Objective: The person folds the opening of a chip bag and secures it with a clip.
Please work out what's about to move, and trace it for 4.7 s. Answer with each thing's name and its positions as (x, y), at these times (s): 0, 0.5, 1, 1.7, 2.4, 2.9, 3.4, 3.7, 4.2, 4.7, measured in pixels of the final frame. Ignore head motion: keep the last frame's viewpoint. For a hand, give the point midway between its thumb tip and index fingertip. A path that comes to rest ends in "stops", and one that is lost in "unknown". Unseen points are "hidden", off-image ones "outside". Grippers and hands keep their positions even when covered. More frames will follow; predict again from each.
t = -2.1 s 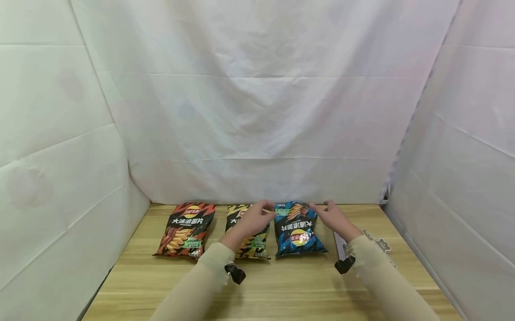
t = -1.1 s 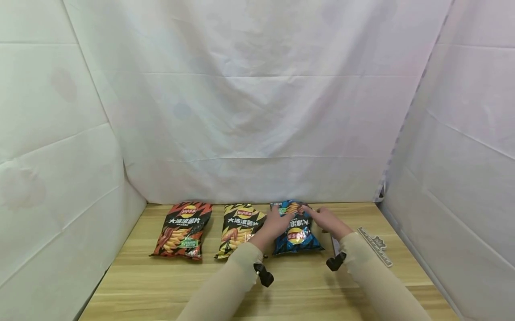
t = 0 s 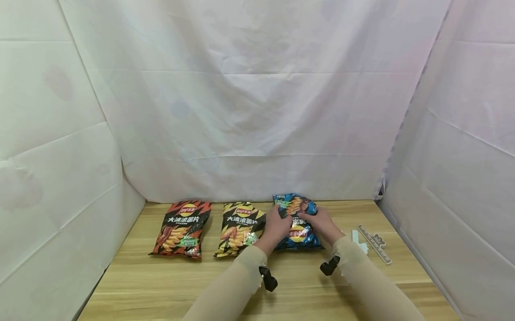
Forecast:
blue chip bag: (295, 222) (296, 219) (295, 214) (292, 214) (279, 220) (267, 227) (263, 236) (263, 251) (260, 255) (260, 254)
left hand: (285, 210) (283, 206) (278, 202) (279, 205) (261, 214) (249, 217) (246, 229) (246, 244) stops
right hand: (307, 213) (308, 210) (308, 207) (307, 208) (293, 215) (282, 220) (278, 231) (277, 245) (277, 253) (284, 250)

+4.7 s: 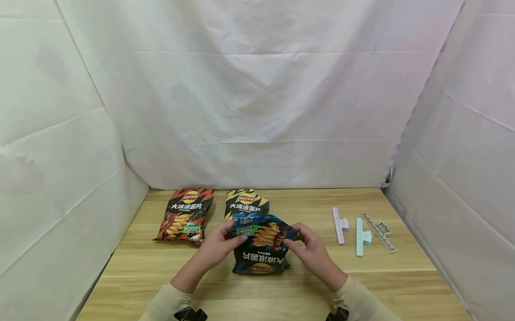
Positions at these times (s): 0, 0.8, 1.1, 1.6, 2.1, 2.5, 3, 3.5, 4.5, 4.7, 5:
left hand: (247, 237) (257, 220) (258, 218) (256, 217) (256, 220) (257, 221) (262, 221) (264, 220) (262, 224) (262, 225) (264, 228)

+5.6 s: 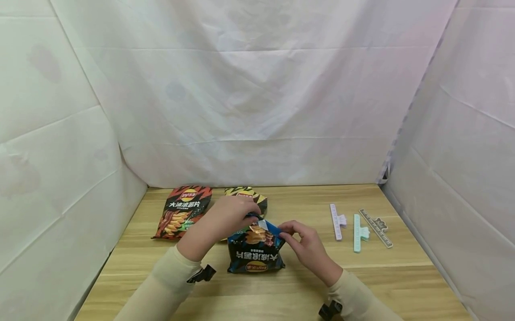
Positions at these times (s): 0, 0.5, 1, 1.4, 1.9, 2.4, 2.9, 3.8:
right hand: (280, 234) (280, 234) (282, 233) (284, 230) (316, 212) (344, 216) (344, 224) (342, 218)

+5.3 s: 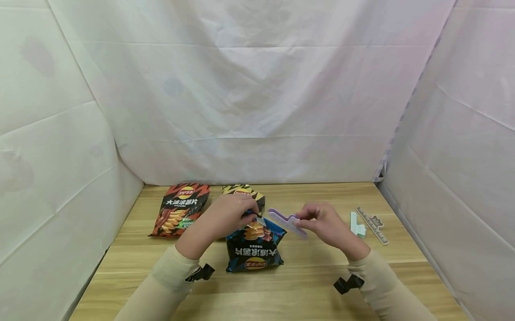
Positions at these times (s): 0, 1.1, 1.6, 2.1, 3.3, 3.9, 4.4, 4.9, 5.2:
lavender bag clip: (289, 223) (280, 228) (279, 227) (279, 226) (278, 226) (277, 225) (270, 223) (264, 219) (264, 220)
left hand: (257, 219) (257, 219) (257, 219) (250, 214) (236, 218) stops
right hand: (297, 224) (287, 229) (284, 228) (283, 226) (283, 225) (283, 225) (276, 223) (271, 219) (270, 218)

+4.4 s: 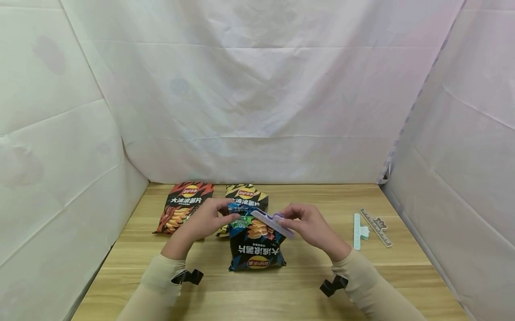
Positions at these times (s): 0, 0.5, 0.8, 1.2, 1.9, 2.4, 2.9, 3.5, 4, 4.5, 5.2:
blue chip bag: (257, 237) (257, 237) (257, 237) (257, 239) (258, 238) (258, 238) (258, 238) (263, 236) (281, 222) (300, 205) (320, 190)
lavender bag clip: (274, 223) (268, 219) (268, 219) (268, 220) (268, 220) (268, 219) (268, 219) (274, 215) (292, 198) (311, 180) (332, 167)
left hand: (237, 219) (239, 218) (239, 218) (238, 219) (241, 224) (245, 247) (249, 253) (255, 251) (271, 241) (291, 221) (310, 205)
right hand: (279, 223) (274, 218) (273, 218) (272, 218) (271, 219) (271, 218) (271, 218) (277, 212) (294, 194) (315, 176) (337, 162)

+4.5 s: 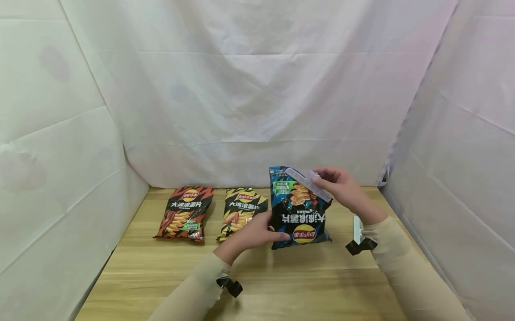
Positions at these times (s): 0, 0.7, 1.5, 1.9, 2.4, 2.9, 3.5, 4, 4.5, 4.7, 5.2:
blue chip bag: (299, 208) (318, 192) (328, 191) (324, 202) (321, 212) stops
lavender bag clip: (310, 183) (330, 170) (338, 169) (330, 181) (323, 192) stops
left hand: (290, 223) (309, 207) (319, 204) (317, 212) (316, 217) (311, 220) (309, 222) (307, 218) (309, 213) (302, 209) (254, 199)
right hand: (313, 178) (335, 164) (341, 164) (332, 176) (326, 188) (327, 191) (327, 194) (330, 192) (332, 181) (321, 184) (304, 197)

